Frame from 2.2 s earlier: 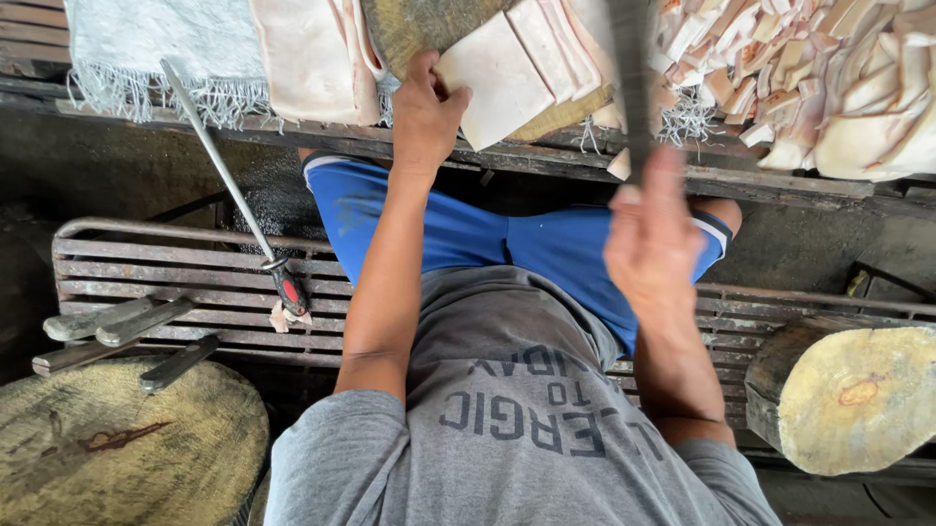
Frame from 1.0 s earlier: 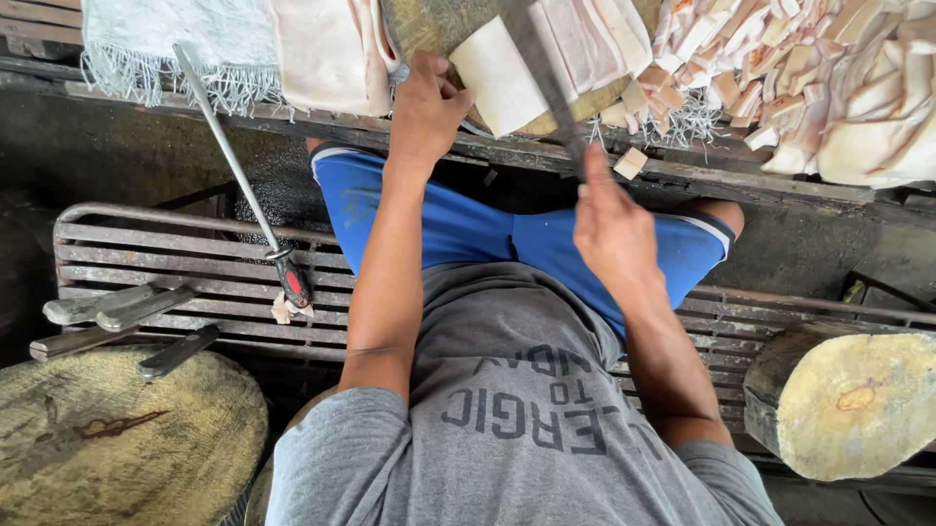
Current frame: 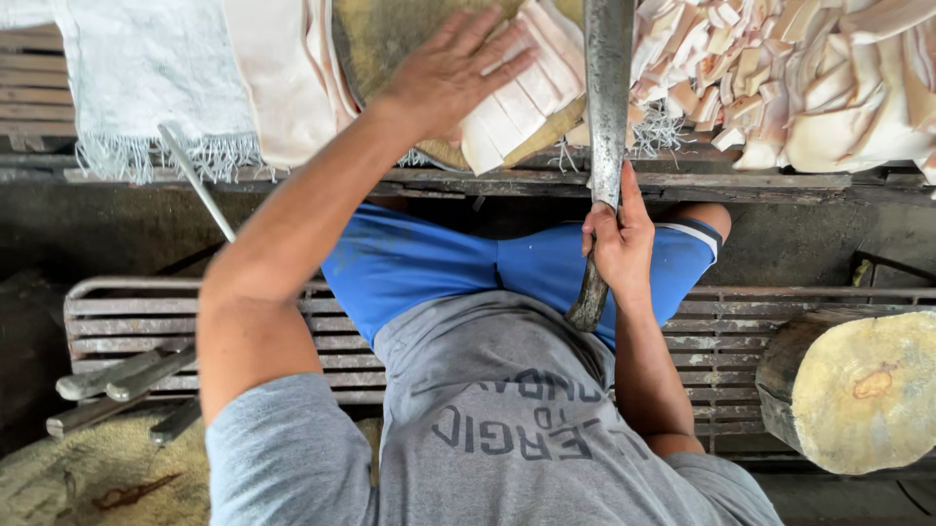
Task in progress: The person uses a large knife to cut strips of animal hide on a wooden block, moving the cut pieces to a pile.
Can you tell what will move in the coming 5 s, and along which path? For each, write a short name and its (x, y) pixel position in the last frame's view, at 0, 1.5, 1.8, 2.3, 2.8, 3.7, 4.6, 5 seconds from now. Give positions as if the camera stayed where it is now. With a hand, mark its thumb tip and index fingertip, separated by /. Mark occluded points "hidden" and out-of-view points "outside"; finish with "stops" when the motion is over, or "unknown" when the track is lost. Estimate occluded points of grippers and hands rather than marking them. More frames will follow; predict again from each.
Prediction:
large knife: (607, 110) (577, 100) (586, 92) (588, 110) (575, 111) (537, 107) (673, 125) (559, 110)
strip of pale hide: (480, 142) (506, 71) (506, 71) (518, 98) (509, 121) (507, 124) (507, 120) (498, 134)
left hand: (445, 135)/(531, 44) (405, 42)/outside (450, 54)/outside (509, 101)/(511, 88) (508, 113)/(515, 116) (483, 132)/(483, 100) (488, 125)/(485, 108) (480, 131)/(475, 117)
right hand: (601, 209)/(627, 156) (579, 195)/(598, 147) (581, 195)/(600, 140) (587, 199)/(609, 142) (595, 215)/(614, 164) (589, 224)/(592, 174) (637, 223)/(672, 182) (601, 225)/(613, 178)

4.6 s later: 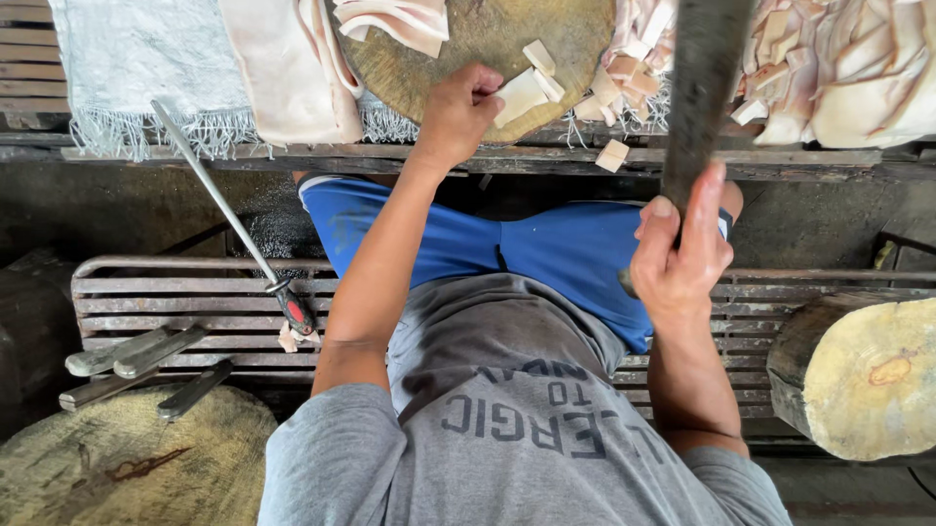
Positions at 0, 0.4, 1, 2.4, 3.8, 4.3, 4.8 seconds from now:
large knife: (699, 102) (573, 86) (576, 89) (603, 90) (662, 94) (577, 87) (547, 87)
strip of pale hide: hidden hidden hidden (527, 91) (519, 90) (507, 107) (504, 87)
left hand: (497, 102)/(494, 83) (489, 108)/(483, 93) (454, 85)/(454, 53) (502, 103)/(502, 87) (493, 98)/(493, 85) (497, 99)/(491, 87) (468, 95)/(464, 69)
right hand: (654, 209)/(694, 165) (615, 211)/(630, 160) (607, 228)/(620, 177) (625, 199)/(648, 148) (652, 209)/(685, 162) (618, 220)/(633, 170) (598, 226)/(606, 174)

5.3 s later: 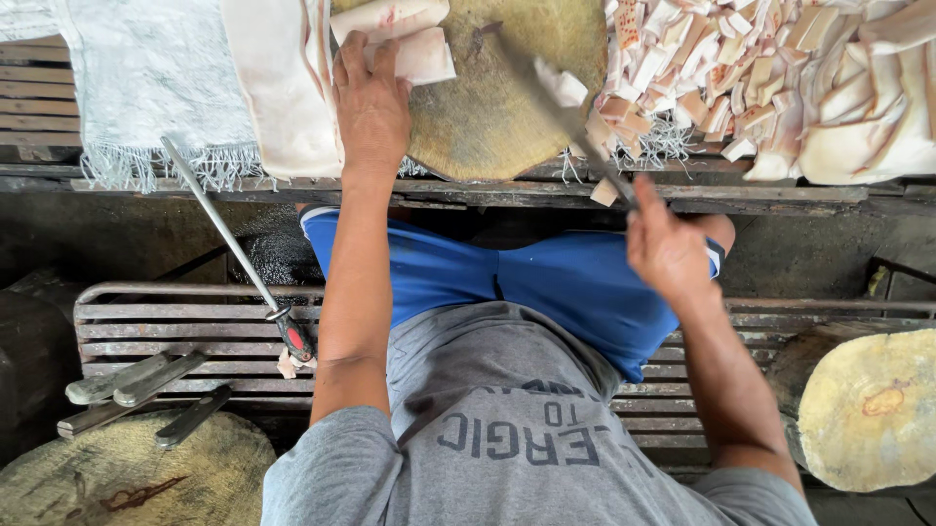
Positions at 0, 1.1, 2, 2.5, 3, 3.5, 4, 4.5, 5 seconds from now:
large knife: (566, 120) (584, 125) (709, 143) (683, 135) (619, 131) (548, 129) (562, 111) (688, 115) (614, 125)
strip of pale hide: (412, 58) (514, 129) (507, 125) (503, 124) (491, 127) (496, 126) (564, 82) hidden hidden
strip of pale hide: hidden (397, 65) (397, 65) (397, 65) (397, 65) (397, 65) (410, 55) (411, 54) (526, 127)
left hand: (403, 89)/(387, 43) (497, 124)/(494, 129) (483, 133)/(483, 115) (484, 130)/(482, 111) (483, 132)/(467, 121) (458, 127)/(443, 103) (427, 106)/(406, 70) (437, 101)/(419, 84) (518, 149)/(512, 118)
right hand: (635, 215)/(646, 177) (611, 231)/(632, 184) (644, 246)/(685, 217) (646, 245)/(687, 208) (629, 251)/(655, 211) (596, 248)/(608, 201) (619, 222)/(627, 181) (670, 205)/(703, 155) (622, 234)/(649, 189)

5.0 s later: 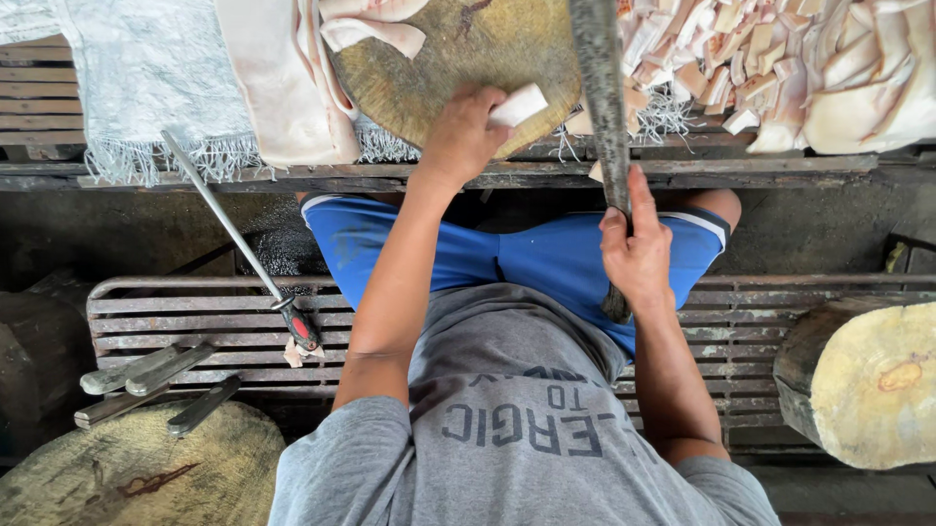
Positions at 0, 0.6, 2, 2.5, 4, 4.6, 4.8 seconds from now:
large knife: (604, 99) (529, 95) (625, 112) (547, 105) (559, 77) (566, 87) (674, 98)
strip of pale hide: (515, 107) (498, 107) (480, 120) (489, 120) hidden hidden hidden
strip of pale hide: (374, 34) (374, 34) (374, 34) (393, 28) (485, 99) (486, 117) (491, 113)
left hand: (508, 130)/(501, 98) (471, 145)/(462, 107) (471, 142)/(448, 96) (387, 44)/(377, 2) (471, 125)/(465, 101) (482, 133)/(468, 107) (481, 135)/(461, 116)
right hand: (616, 211)/(642, 164) (597, 223)/(593, 176) (606, 239)/(628, 202) (597, 244)/(609, 197) (608, 221)/(616, 174) (610, 220)/(625, 173) (616, 227)/(648, 190)

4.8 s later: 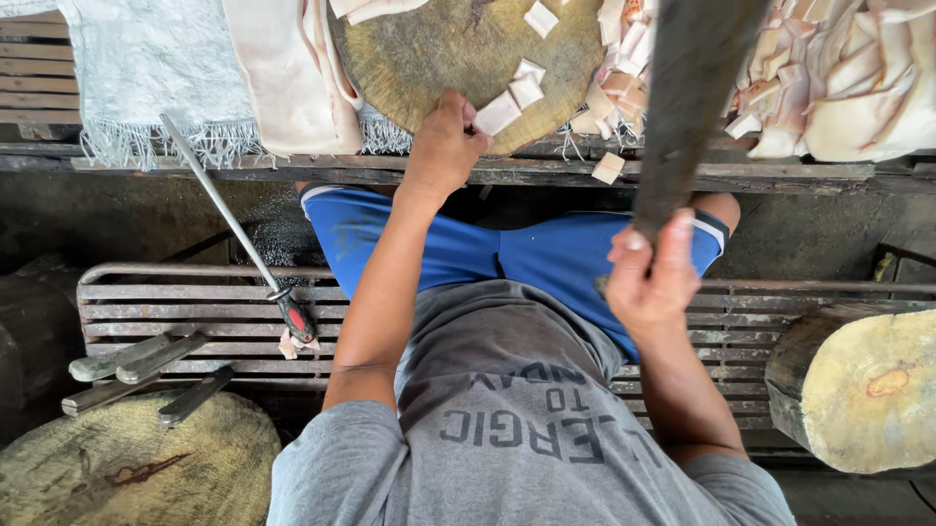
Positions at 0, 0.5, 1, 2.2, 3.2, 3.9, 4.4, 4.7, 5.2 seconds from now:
large knife: (687, 105) (562, 99) (604, 50) (670, 95) (693, 107) (503, 112) (512, 167) (609, 56) (621, 93)
strip of pale hide: hidden outside (404, 8) (503, 119) (498, 116) (489, 117) (502, 114) hidden hidden
strip of pale hide: hidden hidden hidden (384, 11) (384, 11) (384, 11) (399, 8) (402, 12) (519, 100)
left hand: (487, 136)/(467, 116) (408, 63)/(391, 24) (394, 44)/(368, 9) (476, 127)/(468, 116) (475, 121)/(466, 112) (464, 119)/(449, 103) (393, 61)/(356, 4) (397, 64)/(373, 21) (497, 121)/(499, 95)
right hand: (623, 233)/(658, 197) (599, 249)/(615, 203) (633, 162)/(646, 118) (628, 225)/(665, 190) (641, 231)/(680, 196) (587, 231)/(598, 188) (596, 260)/(599, 216) (640, 175)/(654, 132) (631, 205)/(652, 155)

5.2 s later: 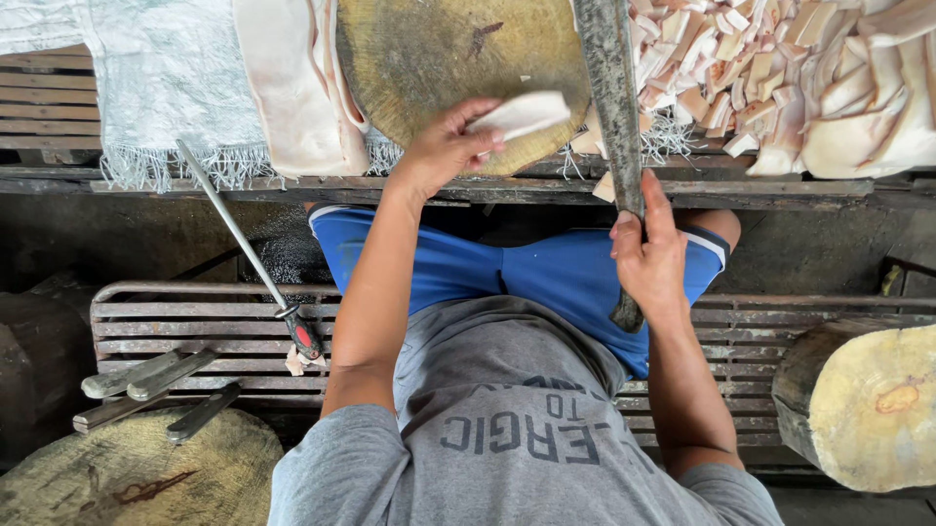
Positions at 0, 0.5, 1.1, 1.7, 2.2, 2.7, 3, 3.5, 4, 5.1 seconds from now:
large knife: (616, 110) (700, 115) (602, 109) (518, 128) (515, 131) (527, 176) (633, 30) (682, 38) (544, 69) (491, 95)
strip of pale hide: (518, 115) (512, 138) (513, 139) (518, 123) (505, 131) (522, 117) hidden hidden hidden hidden
left hand: (497, 136)/(499, 111) (489, 171)/(479, 137) (490, 166)/(479, 137) (496, 154)/(483, 140) (491, 165)/(465, 130) (455, 151)/(442, 143) (493, 121)/(484, 101) (577, 50)/outside (329, 120)/(274, 101) (292, 92)/(289, 85)
right hand: (627, 217)/(646, 170) (644, 239)/(687, 209) (614, 241)/(635, 205) (591, 243)/(594, 202) (586, 246)/(592, 209) (608, 264)/(610, 223) (678, 117)/(699, 86) (668, 130)/(680, 102) (557, 173)/(560, 163) (507, 179)/(507, 177)

